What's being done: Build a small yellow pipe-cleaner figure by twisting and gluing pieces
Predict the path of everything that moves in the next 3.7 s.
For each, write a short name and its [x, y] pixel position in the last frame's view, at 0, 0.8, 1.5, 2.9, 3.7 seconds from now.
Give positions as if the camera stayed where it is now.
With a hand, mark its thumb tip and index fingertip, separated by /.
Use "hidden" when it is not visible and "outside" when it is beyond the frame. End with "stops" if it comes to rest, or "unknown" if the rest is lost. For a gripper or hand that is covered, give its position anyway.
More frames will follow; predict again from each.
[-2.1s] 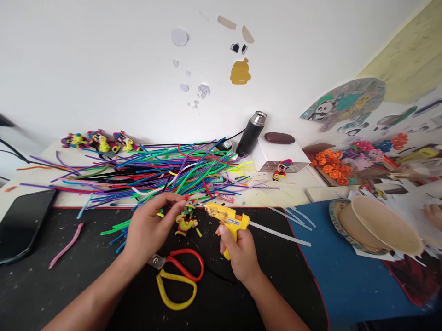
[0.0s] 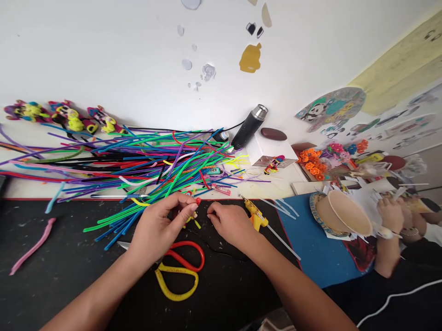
left hand: [196, 204]/[195, 209] [196, 206]/[197, 212] [201, 209]/[201, 216] stops
right hand: [211, 215]/[209, 214] [207, 215]/[207, 216] [205, 209]/[207, 213] stops

